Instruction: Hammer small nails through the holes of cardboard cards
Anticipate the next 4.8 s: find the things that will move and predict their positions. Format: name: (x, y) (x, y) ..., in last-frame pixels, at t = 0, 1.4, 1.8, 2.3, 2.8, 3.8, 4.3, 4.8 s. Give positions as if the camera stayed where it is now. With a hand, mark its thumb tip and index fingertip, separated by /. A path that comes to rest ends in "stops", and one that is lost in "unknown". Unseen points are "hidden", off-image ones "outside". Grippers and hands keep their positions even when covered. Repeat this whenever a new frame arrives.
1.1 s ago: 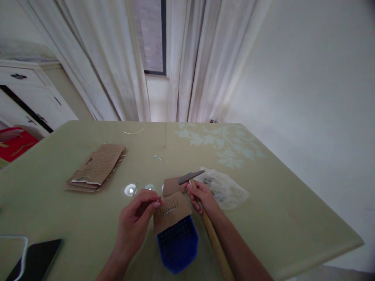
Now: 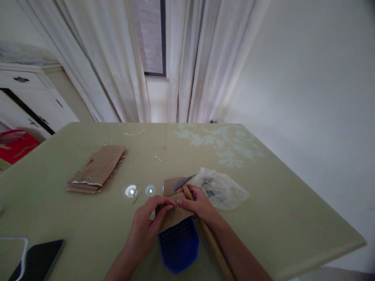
wooden-handled hammer: (200, 217) (213, 228) (208, 231) (211, 228) (202, 231) (206, 208) (203, 214) (203, 215)
small steel nail: hidden hidden hidden hidden hidden (144, 193) (175, 205) (176, 205)
left hand: (169, 204)/(173, 206) (174, 206)/(181, 205) (175, 207)/(182, 207) (179, 213)/(182, 199) (178, 213)/(179, 194) (141, 195)/(142, 198) (170, 202)/(172, 203) (174, 203)/(176, 204)
right hand: (176, 201)/(177, 195) (186, 208)/(192, 227) (181, 210)/(183, 226) (188, 207)/(187, 222) (181, 214)/(181, 224) (191, 183)/(185, 192) (182, 194)/(182, 195) (179, 197)/(181, 196)

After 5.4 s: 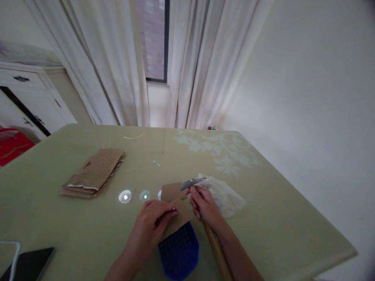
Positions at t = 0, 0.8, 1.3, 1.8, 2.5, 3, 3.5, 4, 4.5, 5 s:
wooden-handled hammer: (205, 220) (216, 230) (216, 232) (215, 234) (209, 241) (216, 236) (205, 236) (208, 213) (203, 218) (201, 219)
small steel nail: hidden (131, 194) (131, 194) (131, 194) (131, 194) (131, 194) (131, 194) (136, 193) (140, 192) (178, 209)
left hand: (174, 210)/(177, 212) (175, 209)/(180, 211) (175, 209)/(180, 211) (175, 209)/(181, 211) (176, 211)/(184, 214) (179, 217)/(182, 205) (178, 219)/(179, 195) (154, 196)/(156, 191) (138, 192)/(139, 195) (176, 204)/(178, 208)
right hand: (190, 187)/(185, 195) (191, 199)/(189, 211) (190, 201)/(192, 216) (188, 205)/(191, 222) (181, 217)/(185, 234) (188, 213)/(187, 223) (183, 218)/(185, 229) (191, 184)/(186, 194) (187, 189)/(183, 198) (185, 191)/(181, 198)

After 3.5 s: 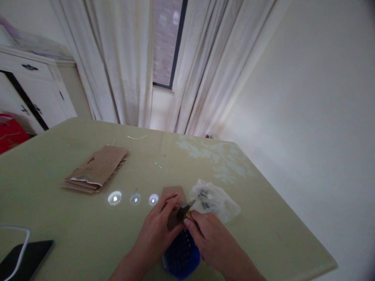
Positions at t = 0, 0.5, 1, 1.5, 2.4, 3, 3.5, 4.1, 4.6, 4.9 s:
wooden-handled hammer: (206, 237) (208, 217) (203, 220) (201, 222) (216, 223) (220, 232) (215, 234) (209, 236) stops
small steel nail: (136, 191) (140, 191) (143, 192) (182, 210) (186, 210) (186, 212) hidden hidden hidden hidden
left hand: (179, 221)/(181, 197) (158, 196)/(159, 191) (140, 192)/(140, 195) (179, 205)/(180, 209) (182, 212)/(186, 214) (182, 212)/(188, 215) (183, 215)/(189, 218) (184, 220)/(186, 197) (185, 219)/(187, 197) (175, 229)/(180, 206)
right hand: (187, 218)/(187, 230) (194, 187)/(187, 197) (189, 192)/(183, 201) (187, 194)/(182, 201) (201, 190)/(195, 199) (198, 207)/(199, 225) unknown

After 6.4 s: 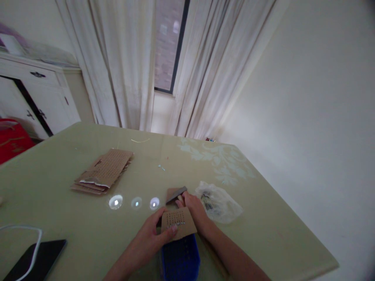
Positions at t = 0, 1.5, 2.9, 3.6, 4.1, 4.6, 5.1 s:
wooden-handled hammer: (196, 225) (200, 218) stops
perforated cardboard card: (178, 224) (168, 193) (169, 198) (170, 192) (176, 184) (171, 194) (167, 201)
left hand: (176, 225)/(176, 216) (150, 201)/(156, 194) (153, 201)/(159, 206) (158, 201)/(164, 200) (143, 191)/(143, 192) (154, 197)/(157, 192) (160, 201)/(162, 209)
right hand: (179, 201)/(180, 199) (172, 184)/(172, 192) (167, 204)/(167, 191) (168, 196)/(170, 191) (176, 185)/(174, 181) (172, 189)/(170, 188) (166, 196)/(165, 195)

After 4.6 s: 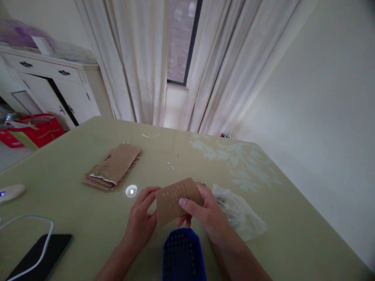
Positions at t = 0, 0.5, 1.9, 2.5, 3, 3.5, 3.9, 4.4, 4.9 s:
perforated cardboard card: (178, 201) (172, 210) (171, 204) (179, 194) (169, 208) (165, 217) (165, 217) (172, 197) (169, 202)
left hand: (160, 201)/(164, 194) (164, 210)/(166, 219) (162, 213)/(167, 217) (141, 190)/(142, 192) (162, 214)/(166, 211) (165, 222)/(159, 231) (160, 218)/(155, 234) (152, 203)/(154, 191) (161, 210)/(169, 213)
right hand: (178, 198)/(176, 195) (171, 206)/(171, 202) (173, 207)/(176, 213) (186, 190)/(184, 199) (175, 207)/(175, 207) (171, 210)/(171, 211) (170, 214)/(172, 216) (178, 199)/(184, 205) (174, 208)/(178, 215)

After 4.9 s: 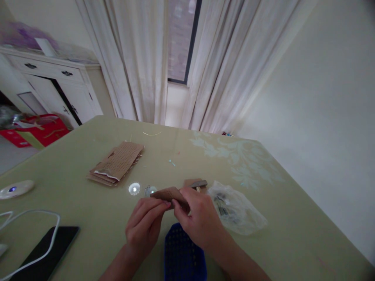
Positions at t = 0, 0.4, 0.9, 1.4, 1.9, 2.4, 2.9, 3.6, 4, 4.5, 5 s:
perforated cardboard card: (171, 197) (176, 190) (179, 185) (171, 194) (161, 207) (163, 216) (176, 193) (185, 199) (191, 217) (189, 228) (183, 232)
small bunch of steel nails: (171, 204) (167, 209) (134, 191) (144, 192) hidden hidden hidden hidden hidden hidden hidden
left hand: (162, 204)/(170, 206) (158, 213)/(166, 218) (143, 184)/(142, 185) (142, 187)/(143, 187) (162, 213)/(163, 210) (165, 221)/(167, 214) (160, 203)/(156, 194) unknown
right hand: (176, 202)/(179, 209) (178, 194)/(181, 201) (186, 185)/(186, 193) (181, 188)/(183, 194) (171, 206)/(177, 202) (170, 211)/(180, 212) (183, 187)/(193, 201) (191, 195)/(202, 210) (196, 209)/(195, 212) (200, 211)/(190, 214) (193, 216)/(185, 218)

